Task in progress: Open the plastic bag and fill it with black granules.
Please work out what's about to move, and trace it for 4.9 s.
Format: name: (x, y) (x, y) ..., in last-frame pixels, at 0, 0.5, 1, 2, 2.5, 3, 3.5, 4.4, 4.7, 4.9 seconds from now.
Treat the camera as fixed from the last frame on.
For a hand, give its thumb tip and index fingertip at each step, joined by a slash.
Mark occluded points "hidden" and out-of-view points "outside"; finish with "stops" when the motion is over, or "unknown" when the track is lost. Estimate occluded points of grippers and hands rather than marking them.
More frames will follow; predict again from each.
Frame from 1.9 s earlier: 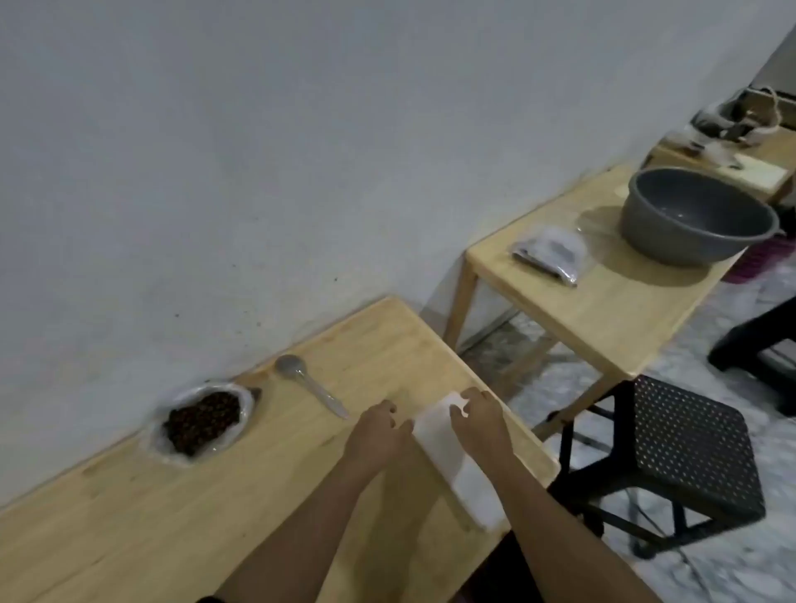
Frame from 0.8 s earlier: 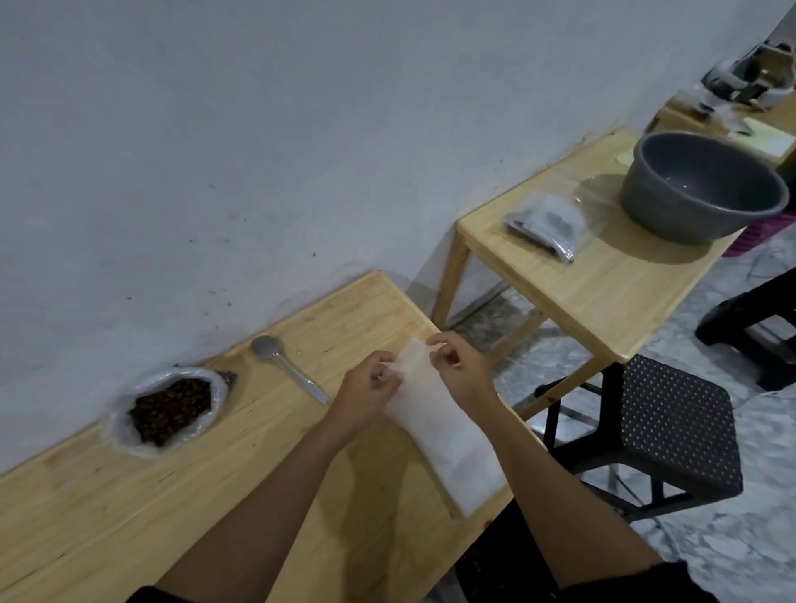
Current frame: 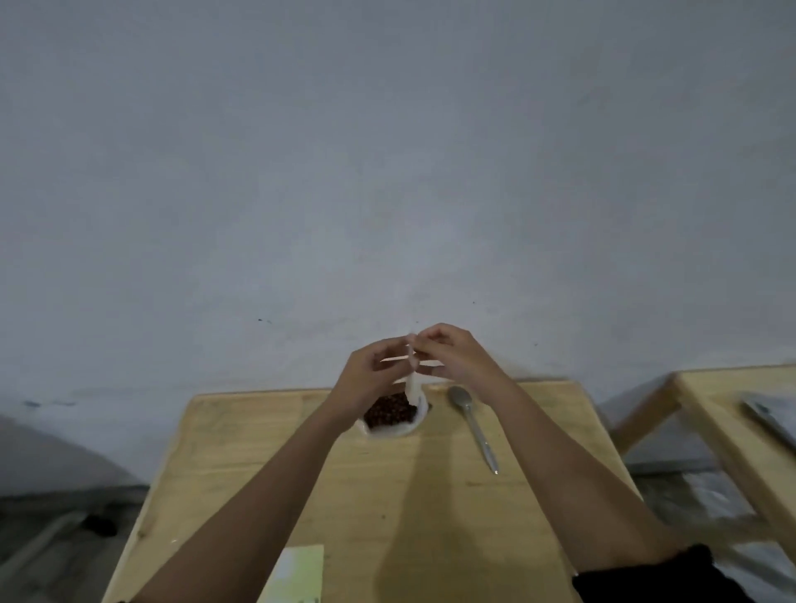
translucent zip bag: (412, 370) (383, 376) (388, 377) (393, 381) (400, 381) (398, 375) (403, 366) (393, 364) (391, 369) (386, 366)
left hand: (416, 362)/(419, 342) (391, 364)/(386, 342) (400, 367)/(393, 344) (385, 361)/(399, 350) (393, 360)/(406, 348) (390, 357)/(397, 338) (436, 387)/(414, 309) (433, 392)/(396, 324) (423, 395)/(409, 338) (407, 390)/(391, 331)
right hand: (407, 338)/(414, 346) (385, 339)/(380, 345) (398, 350)/(386, 355) (407, 362)/(400, 356) (421, 364)/(408, 360) (436, 366)/(414, 367) (428, 354)/(421, 357) (386, 375)/(392, 348) (385, 383)/(393, 352) (423, 358)/(421, 356)

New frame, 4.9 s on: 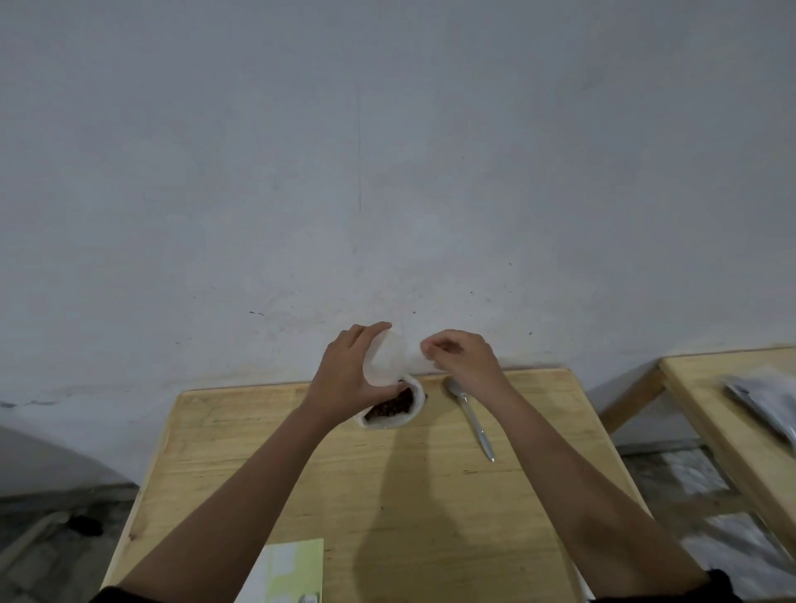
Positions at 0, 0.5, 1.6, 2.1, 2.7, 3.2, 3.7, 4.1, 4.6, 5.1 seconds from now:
translucent zip bag: (387, 358) (361, 371) (319, 392) (312, 407) (357, 409) (318, 416) (342, 420) (368, 424) (324, 422) (329, 422)
metal spoon: (470, 418) (464, 399) (415, 383) (407, 395) (426, 387) (394, 407) (412, 406) (424, 409) (388, 406) (394, 403)
left hand: (408, 381)/(389, 322) (386, 384)/(361, 337) (337, 412)/(318, 356) (335, 428)/(318, 362) (375, 435)/(363, 367) (339, 441)/(327, 372) (360, 443)/(346, 375) (384, 446)/(377, 380) (342, 448)/(333, 378) (345, 445)/(335, 378)
right hand: (422, 349)/(420, 347) (468, 433)/(473, 425) (442, 379)/(434, 379) (441, 394)/(432, 395) (470, 376)/(457, 378) (421, 407)/(410, 408) (459, 399)/(447, 402) (472, 394)/(459, 395) (421, 404)/(412, 401) (446, 400)/(436, 403)

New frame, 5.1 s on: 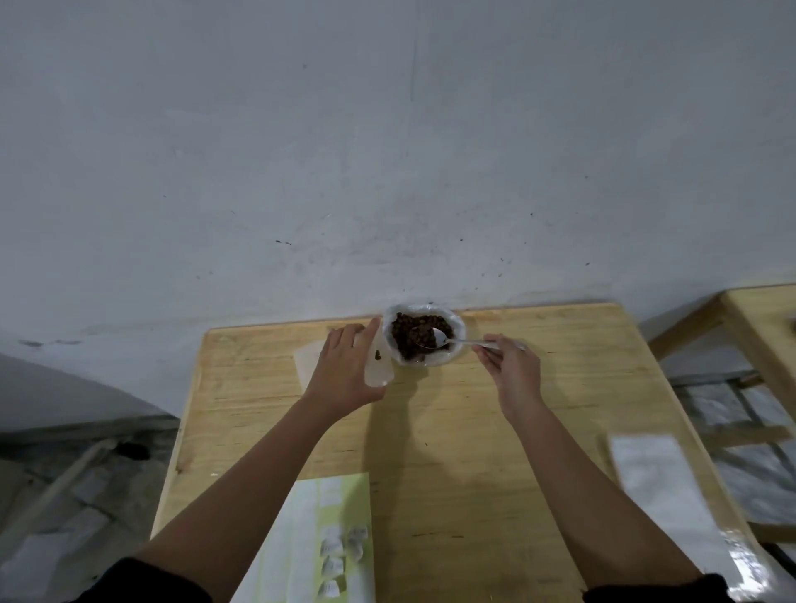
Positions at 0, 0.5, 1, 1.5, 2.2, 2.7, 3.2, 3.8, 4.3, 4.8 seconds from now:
translucent zip bag: (368, 362) (414, 361) (378, 349) (393, 349) (425, 360) (410, 348) (413, 355) (412, 346) (414, 346) (451, 364)
metal spoon: (465, 342) (492, 336) (447, 347) (457, 361) stops
left hand: (386, 385)/(372, 315) (434, 376)/(423, 314) (401, 375)/(376, 302) (420, 375)/(394, 301) (416, 316)/(404, 274) (399, 283)/(396, 259) (408, 297)/(409, 275) (401, 291)/(413, 276) (405, 289)/(408, 274) (420, 298)/(422, 270)
right hand: (494, 338)/(485, 341) (526, 324)/(511, 327) (468, 350)/(459, 348) (480, 347)/(474, 343) (461, 299)/(456, 295) (450, 287)/(460, 273) (430, 300)/(434, 297) (440, 300)/(446, 288) (452, 293)/(455, 275) (490, 299)/(488, 303)

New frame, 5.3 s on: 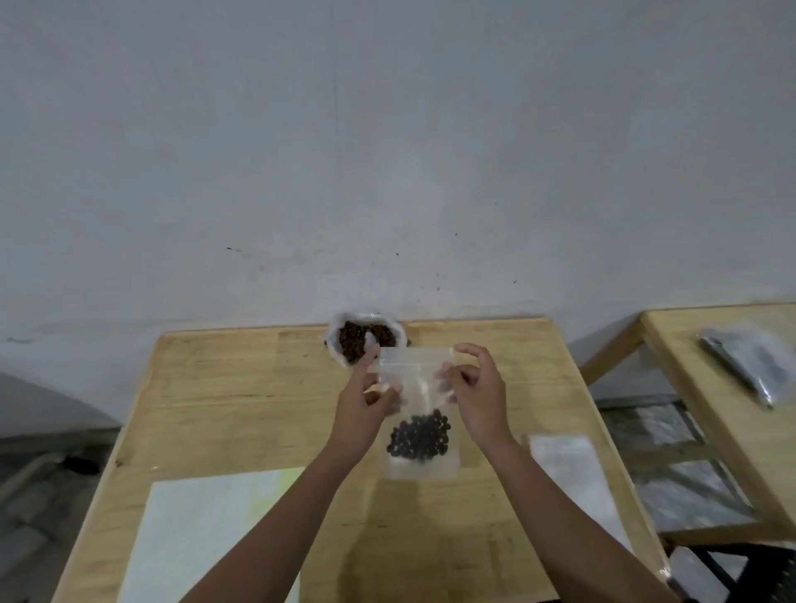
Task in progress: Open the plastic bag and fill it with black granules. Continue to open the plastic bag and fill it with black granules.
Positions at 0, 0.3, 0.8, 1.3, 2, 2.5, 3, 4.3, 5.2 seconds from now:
translucent zip bag: (418, 413) (410, 476) (411, 489) stops
translucent zip bag: hidden (584, 503) (584, 503) (584, 503) (559, 495) (562, 496) (550, 460) (364, 318) (364, 328)
left hand: (397, 387)/(379, 345) (390, 452)/(374, 410) (388, 470)/(371, 425) (510, 454)/(499, 427) (564, 492)/(537, 442) (560, 477)/(546, 439) (550, 427)/(552, 416) (382, 314)/(366, 275) (341, 317)/(362, 307)
right hand: (447, 361)/(453, 350) (434, 428)/(439, 413) (427, 456)/(433, 421) (545, 446)/(552, 425) (595, 490)/(609, 468) (610, 477)/(618, 478) (588, 429)/(579, 417) (356, 284)/(367, 278) (362, 303)/(360, 294)

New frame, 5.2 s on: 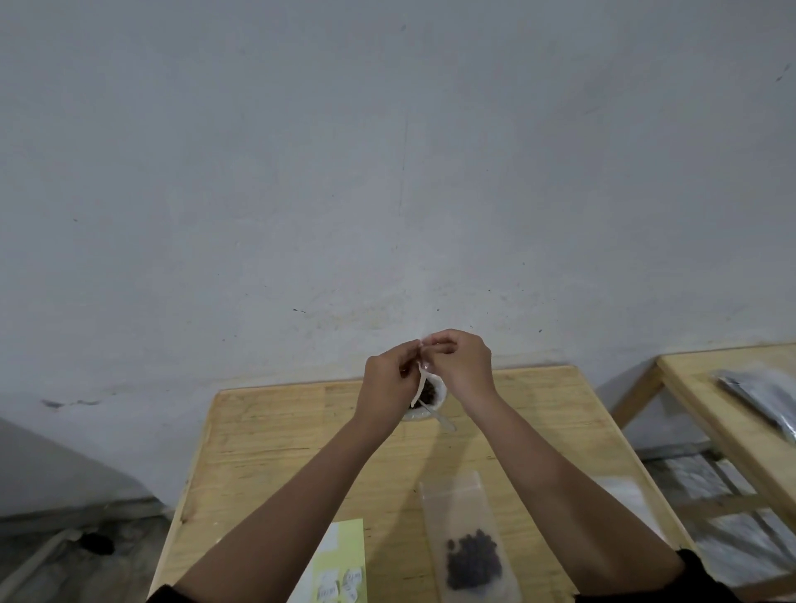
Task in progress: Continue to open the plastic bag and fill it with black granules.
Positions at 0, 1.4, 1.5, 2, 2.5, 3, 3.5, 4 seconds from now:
translucent zip bag: (420, 377) (410, 352) (402, 348) (375, 365) (348, 423) (375, 416) (382, 410) (384, 415)
metal spoon: (439, 418) (439, 418) (439, 418) (439, 418) (423, 401) (431, 389) (431, 394) (439, 403)
left hand: (406, 366)/(423, 356) (434, 383)/(411, 316) (429, 376)/(401, 311) (408, 391)/(391, 338) (383, 432)/(372, 378) (399, 434)/(386, 386) (409, 432)/(386, 381) (414, 443)/(387, 386)
right hand: (424, 353)/(422, 345) (432, 335)/(424, 333) (424, 343)/(416, 341) (381, 378)/(385, 359) (432, 397)/(434, 392) (442, 384)/(439, 385) (451, 384)/(441, 386) (460, 385)/(452, 389)

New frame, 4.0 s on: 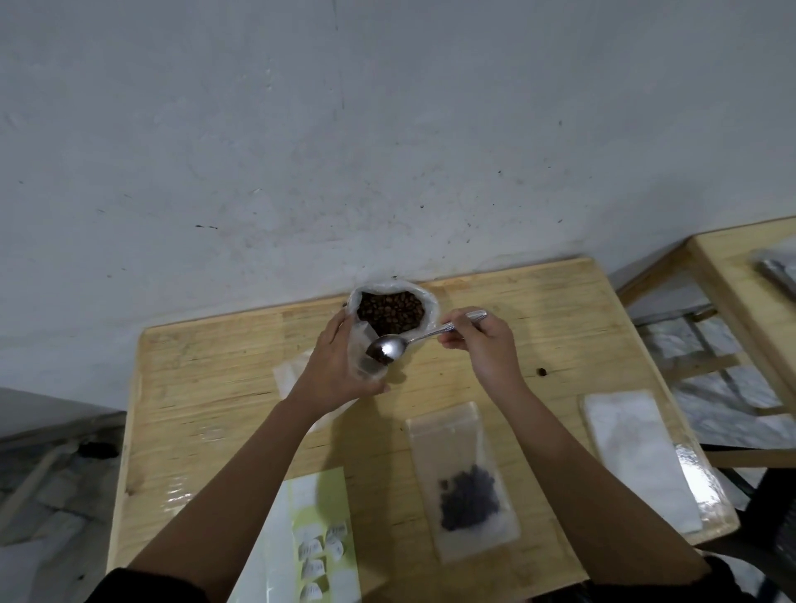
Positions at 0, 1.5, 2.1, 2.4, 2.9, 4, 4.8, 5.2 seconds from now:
translucent zip bag: (356, 361) (358, 358) (357, 356) (359, 355) (357, 359) (330, 338) (326, 320) (312, 318)
metal spoon: (427, 333) (446, 318) (420, 318) (438, 322) (441, 319) hidden (405, 394) (405, 394)
left hand: (396, 388)/(359, 311) (392, 385)/(356, 304) (390, 383)/(357, 303) (394, 383)/(359, 303) (389, 385)/(362, 307) (377, 376)/(333, 284) (292, 243)/(283, 218) (280, 234)/(274, 210)
right hand: (454, 312)/(444, 321) (473, 312)/(463, 314) (449, 312)/(437, 316) (469, 309)/(458, 313) (470, 313)/(460, 314) (347, 342)/(344, 349) (366, 238)/(362, 217) (324, 240)/(344, 217)

